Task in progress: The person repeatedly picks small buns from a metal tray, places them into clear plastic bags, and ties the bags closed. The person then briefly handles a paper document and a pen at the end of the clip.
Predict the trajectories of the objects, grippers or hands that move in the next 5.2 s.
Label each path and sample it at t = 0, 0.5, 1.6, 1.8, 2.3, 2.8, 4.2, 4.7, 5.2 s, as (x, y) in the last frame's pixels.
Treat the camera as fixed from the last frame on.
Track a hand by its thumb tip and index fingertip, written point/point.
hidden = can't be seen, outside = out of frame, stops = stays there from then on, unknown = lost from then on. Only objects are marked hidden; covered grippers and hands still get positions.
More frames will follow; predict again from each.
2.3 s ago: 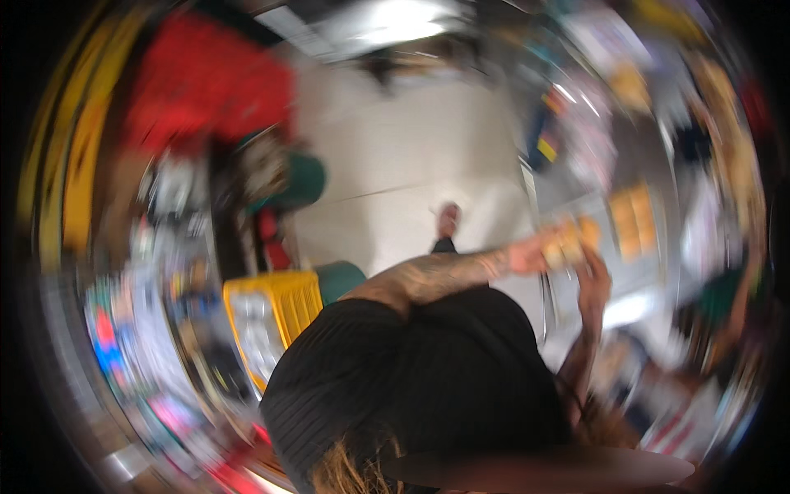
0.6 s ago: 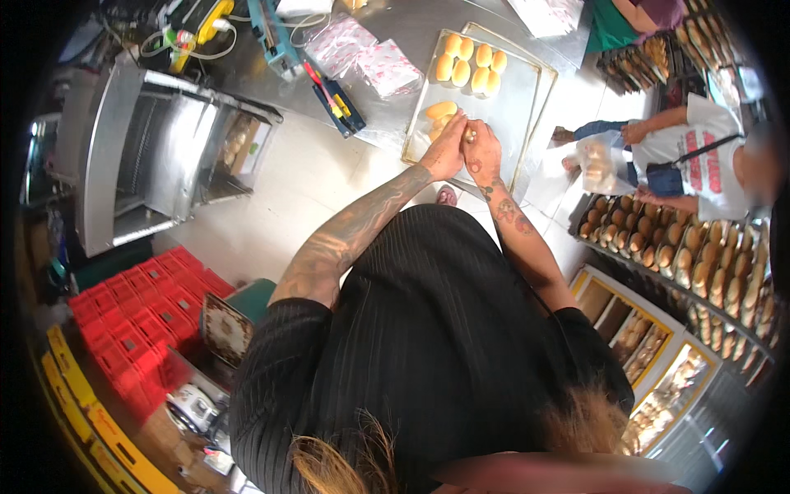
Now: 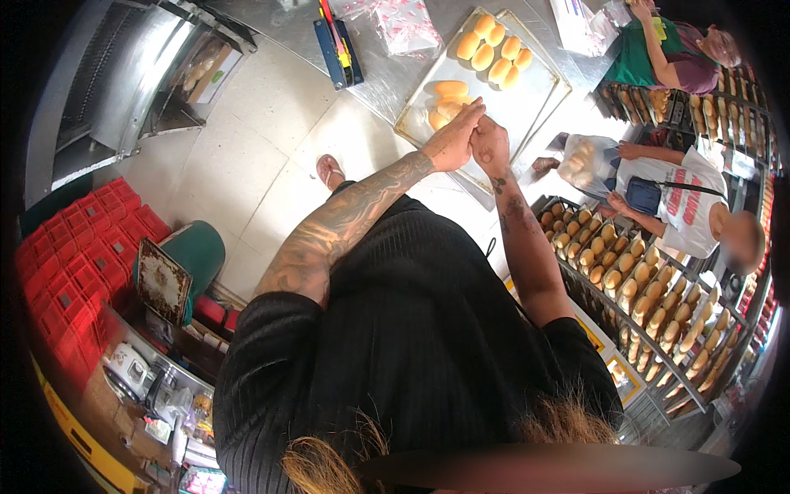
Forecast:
clear bag of buns: (452, 115) (454, 123) (232, 91) (216, 108) (218, 118) (280, 122) (297, 84) (319, 95) (420, 88)
left hand: (466, 141)/(483, 106) (445, 126)/(458, 92) (191, 101)/(209, 75) (174, 130)/(191, 103) (236, 148)/(186, 128) (309, 145)/(256, 109) (350, 80)/(355, 92) (345, 85)/(349, 89) (406, 69)/(408, 58)
right hand: (469, 128)/(471, 123) (447, 115)/(453, 111) (210, 55)/(199, 53) (193, 57)/(185, 73) (212, 47)/(204, 74) (267, 48)/(253, 74) (358, 75)/(360, 74) (367, 76)/(371, 74) (419, 53)/(411, 49)

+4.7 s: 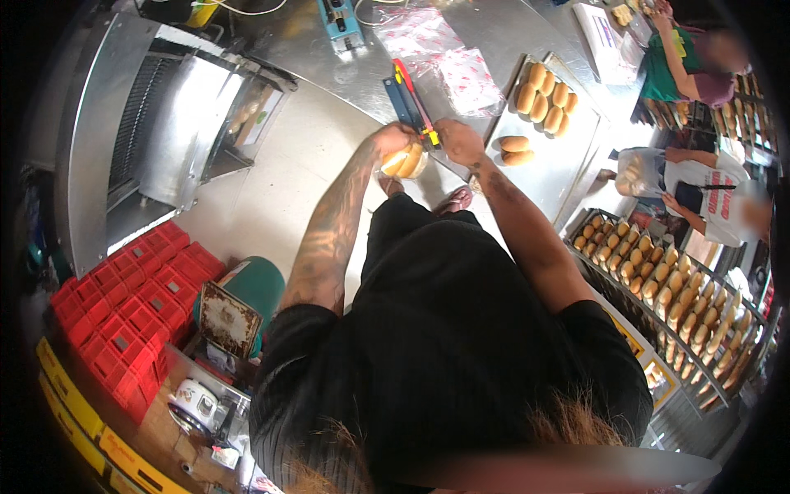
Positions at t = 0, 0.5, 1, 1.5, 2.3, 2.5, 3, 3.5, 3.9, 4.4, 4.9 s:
clear bag of buns: (402, 161) (518, 185) (588, 208) (612, 129) (621, 79) (621, 79) (621, 79) hidden hidden hidden hidden
clear plastic bag: hidden hidden hidden hidden hidden (495, 118) (533, 186) (522, 181) (514, 157) (515, 135) (537, 167)
pair of small buns: (516, 151) (516, 151) (516, 151) (516, 151) (516, 151) (516, 151) (516, 151) (516, 151) (503, 149) (500, 137) (532, 158)
left hand: (415, 140)/(417, 142) (496, 154)/(495, 140) (573, 171)/(569, 164) (500, 171)/(497, 162) (474, 108)/(468, 92) (474, 101)/(466, 84) (527, 166)/(519, 177) (517, 175)/(514, 167) (502, 135)/(479, 103) (497, 146)/(493, 122) (527, 155)/(524, 144)
right hand: (437, 134)/(438, 129) (506, 137)/(496, 131) (566, 180)/(561, 157) (612, 135)/(605, 129) (489, 107)/(488, 99) (512, 112)/(513, 115) (551, 168)/(556, 159) (536, 190)/(534, 171) (495, 171)/(517, 146) (505, 162)/(505, 139) (543, 173)/(539, 157)

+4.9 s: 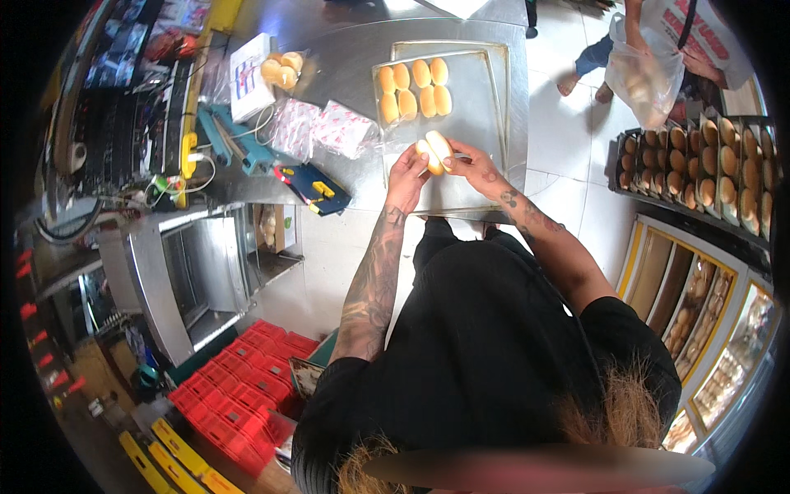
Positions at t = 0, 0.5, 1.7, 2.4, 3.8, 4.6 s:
clear plastic bag: (444, 156) (432, 137) (456, 165) (405, 163) (462, 215) (450, 178)
pair of small buns: (433, 152) (451, 138) (423, 161) (404, 169) (452, 194) (431, 176)
pair of small buns: (434, 101) (434, 101) (434, 101) (435, 102) (456, 152) (441, 169)
left hand: (423, 154)/(423, 144) (412, 144)/(417, 158) (401, 154)/(407, 150) (387, 152)/(406, 157) (442, 169)/(459, 177) (413, 157)/(429, 150)
right hand: (445, 160)/(444, 144) (467, 141)/(450, 140) (423, 172)/(434, 123) (437, 119)/(437, 93) (461, 173)/(464, 143) (459, 193)/(450, 158)

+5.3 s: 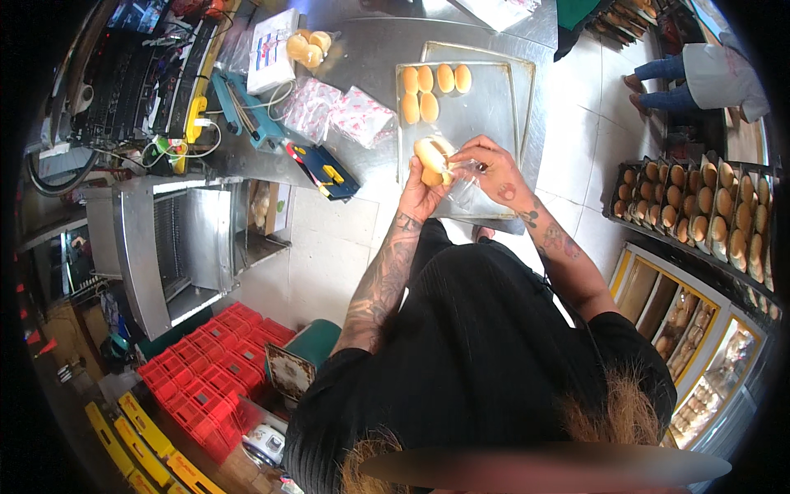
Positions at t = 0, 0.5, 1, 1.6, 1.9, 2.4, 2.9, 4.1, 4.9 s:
clear plastic bag: (449, 173) (361, 199) (363, 161) (431, 140) (450, 152) (442, 167) (446, 155) (458, 174) (425, 185)
pair of small buns: (432, 173) (345, 199) (357, 177) (420, 152) (438, 163) (435, 174) (436, 173) hidden hidden
pair of small buns: (433, 153) (352, 181) (360, 156) (416, 120) (439, 130) (425, 148) (420, 144) hidden hidden
small oval bun: (463, 79) (462, 79) (474, 75) (467, 146) (465, 177) (456, 178) (462, 147) hidden hidden
left hand: (408, 159)/(434, 147) (316, 203)/(344, 164) (323, 169)/(354, 144) (384, 136)/(414, 113) (414, 144)/(439, 120) (413, 160)/(430, 142) (411, 158)/(428, 135) (457, 184)/(451, 167) (450, 209)/(399, 179)
right hand: (460, 173)/(454, 154) (459, 94)/(468, 74) (468, 86)/(479, 73) (474, 172)/(481, 117) (493, 190)/(481, 147) (464, 201)/(478, 163) (484, 175)/(494, 135) (463, 158)/(460, 149) (423, 131)/(404, 135)

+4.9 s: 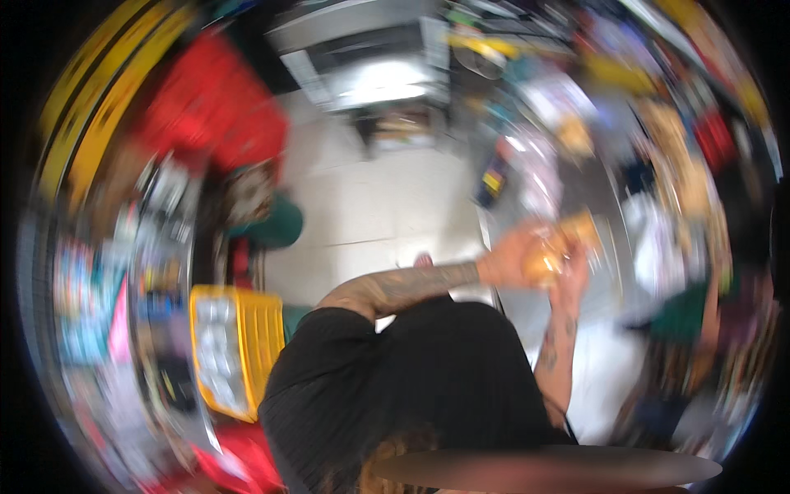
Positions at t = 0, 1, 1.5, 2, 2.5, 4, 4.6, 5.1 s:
clear plastic bag: (546, 259) (478, 186) (483, 250) (458, 234) (467, 188) (524, 253) (569, 154) (569, 154)
left hand: (545, 284)/(554, 238) (445, 175)/(470, 181) (492, 232)/(492, 231) (471, 231)/(474, 234) (487, 194)/(480, 201) (536, 234)/(533, 230) (516, 224)/(520, 218) (537, 218)/(541, 207)
right hand: (581, 242)/(564, 231) (473, 146)/(462, 149) (511, 199)/(488, 205) (476, 231)/(476, 244) (498, 196)/(500, 199) (536, 239)/(536, 232) (557, 208)/(552, 204) (542, 224)/(542, 217)

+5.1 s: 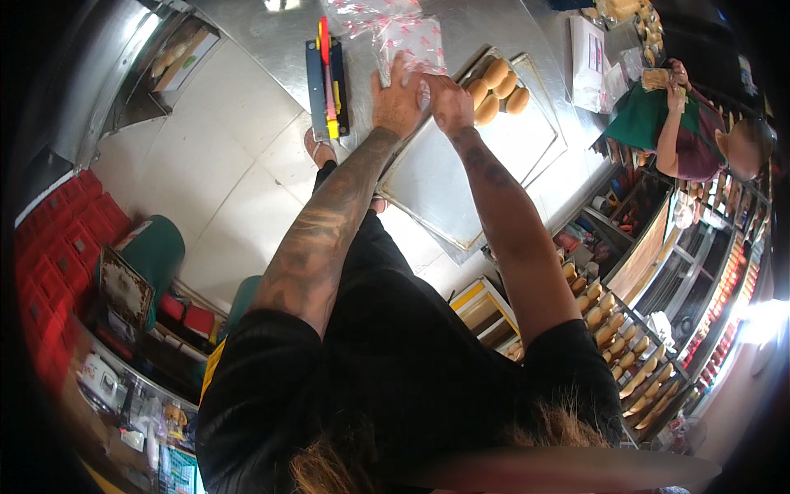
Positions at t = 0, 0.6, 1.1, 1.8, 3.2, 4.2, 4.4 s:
clear plastic bag: hidden (453, 178) (444, 187) (451, 132) (460, 127) (479, 167) (480, 176)
pair of small buns: (481, 103) (481, 103) (481, 103) (481, 103) (458, 129) (482, 151) (493, 161)
pair of small buns: (500, 78) (500, 78) (500, 78) (500, 78) (492, 70) (474, 170) (477, 179)
left hand: (420, 87)/(421, 68) (433, 99)/(429, 83) (435, 176)/(426, 182) (436, 124)/(445, 106) (481, 86)/(475, 50) (467, 161)/(459, 146) (469, 166)/(458, 150)
right hand: (431, 90)/(426, 78) (488, 165)/(481, 164) (473, 192)/(482, 178) (449, 162)/(475, 138) (446, 141)/(461, 128) (479, 176)/(503, 154) (468, 200)/(501, 174)

